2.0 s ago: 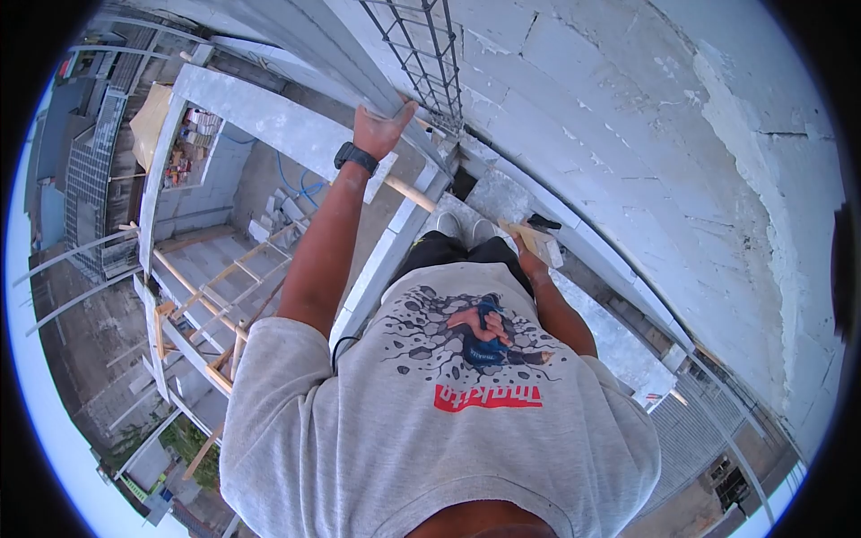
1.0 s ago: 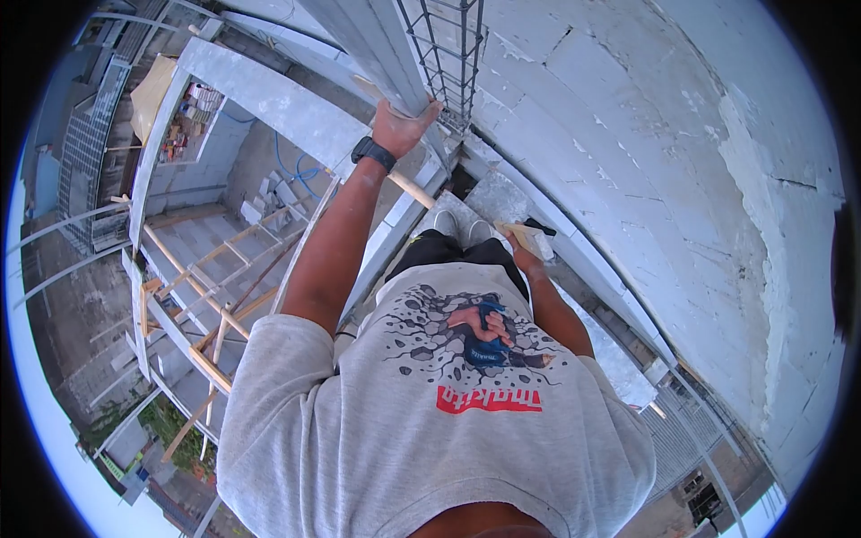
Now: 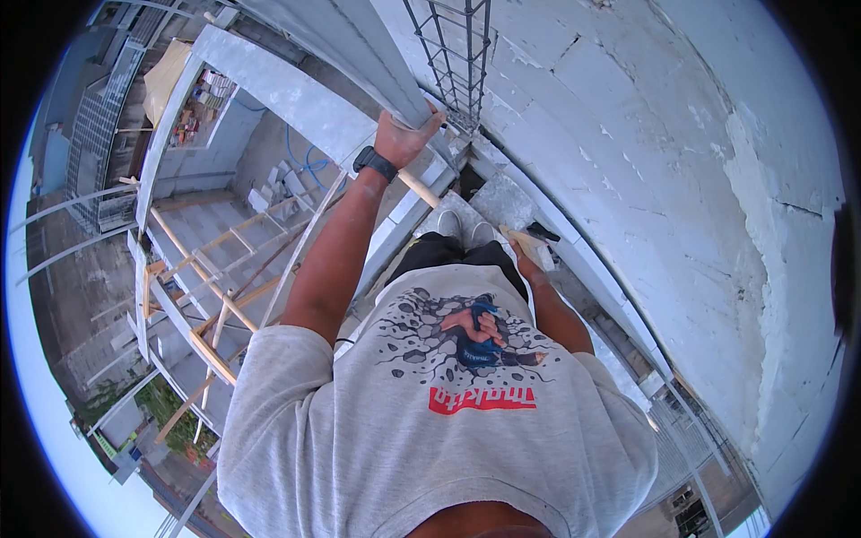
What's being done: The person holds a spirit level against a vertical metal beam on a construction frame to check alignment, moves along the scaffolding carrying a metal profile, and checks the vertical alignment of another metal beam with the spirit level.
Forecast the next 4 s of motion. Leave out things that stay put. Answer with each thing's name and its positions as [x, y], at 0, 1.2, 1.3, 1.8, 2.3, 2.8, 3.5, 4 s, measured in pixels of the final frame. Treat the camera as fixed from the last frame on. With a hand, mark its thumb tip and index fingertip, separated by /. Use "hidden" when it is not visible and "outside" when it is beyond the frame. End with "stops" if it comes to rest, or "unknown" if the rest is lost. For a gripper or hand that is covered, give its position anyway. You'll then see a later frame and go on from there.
yellow spirit level: [530, 247] [570, 38] [560, 30] outside outside [645, 32] [644, 205] [560, 172]
left hand: [445, 122]/[433, 115] [444, 122]/[441, 106] [444, 120]/[441, 104] [440, 123]/[439, 101] [446, 120]/[441, 99] [447, 119]/[443, 104] [449, 121]/[446, 106] [457, 118]/[450, 99]
right hand: [510, 240]/[515, 233] [537, 60]/[526, 50] [542, 42]/[527, 32] [458, 29]/[481, 18] [470, 6]/outside [613, 31]/[615, 28] [611, 214]/[615, 218] [558, 213]/[574, 208]

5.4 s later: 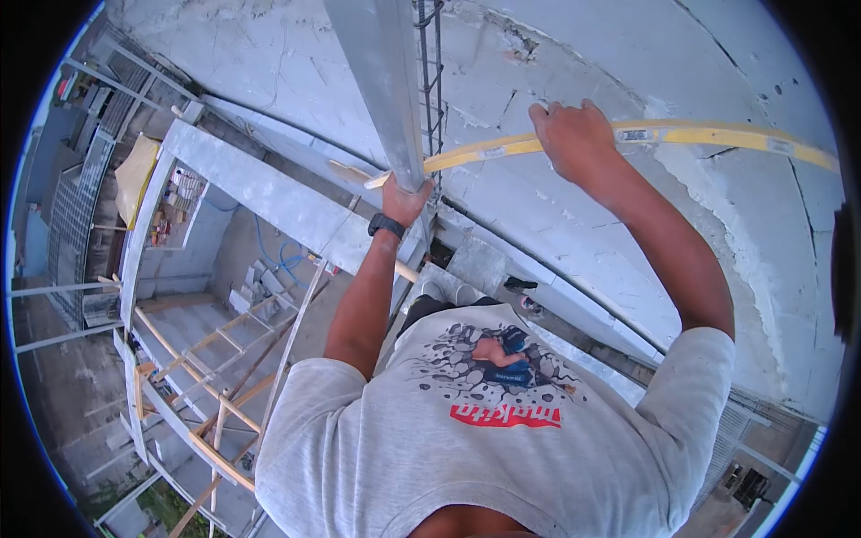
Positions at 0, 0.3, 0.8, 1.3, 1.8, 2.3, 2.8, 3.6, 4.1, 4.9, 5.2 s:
yellow spirit level: [592, 134] [590, 105] [554, 53] [536, 49] [437, 21] [415, 23] [404, 71] [407, 92] [404, 94] [393, 96] [364, 99]
left hand: [432, 184]/[422, 160] [427, 182]/[417, 162] [427, 184]/[412, 171] [435, 183]/[423, 174] [430, 183]/[422, 171] [429, 183]/[420, 172] [427, 186]/[414, 175] [428, 190]/[413, 181] stops
right hand: [558, 143]/[550, 129] [568, 118]/[565, 105] [534, 56]/[579, 14] [584, 7]/outside [412, 29]/[419, 9] [406, 53]/[403, 42] [415, 114]/[408, 111] [414, 127]/[412, 119] [412, 122]/[411, 135] [426, 140]/[419, 141] [529, 121]/[537, 112]

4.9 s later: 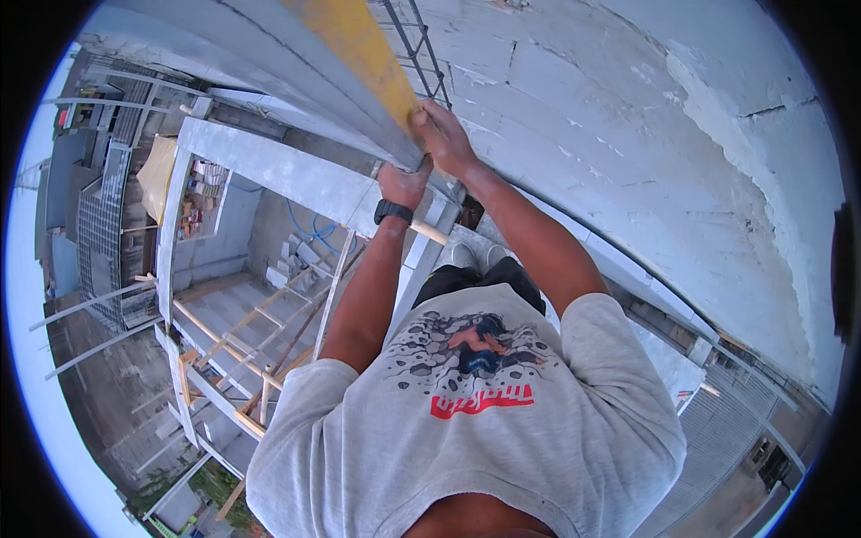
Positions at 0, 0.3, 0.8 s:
yellow spirit level: [378, 67] [350, 74] [306, 96]
right hand: [415, 111]/[412, 111] [529, 76]/[539, 65] unknown

